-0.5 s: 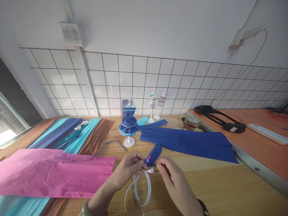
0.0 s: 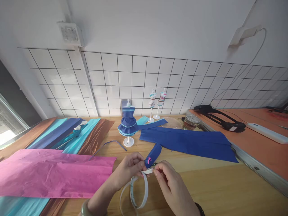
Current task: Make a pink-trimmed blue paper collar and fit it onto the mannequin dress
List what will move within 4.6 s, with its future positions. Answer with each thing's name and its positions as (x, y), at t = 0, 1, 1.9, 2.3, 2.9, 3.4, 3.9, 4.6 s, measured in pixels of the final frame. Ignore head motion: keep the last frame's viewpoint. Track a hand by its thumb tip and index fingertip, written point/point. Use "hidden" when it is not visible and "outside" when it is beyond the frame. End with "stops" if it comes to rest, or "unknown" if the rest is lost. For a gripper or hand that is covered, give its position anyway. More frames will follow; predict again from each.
white double-sided tape strip: (141, 178) (136, 179) stops
right hand: (156, 171)/(155, 177) (154, 171)/(150, 169) (151, 173)/(150, 172) (149, 177)/(147, 176) (151, 179)/(147, 172) (151, 178)/(151, 179) (151, 178)/(151, 179) (154, 175)/(152, 178)

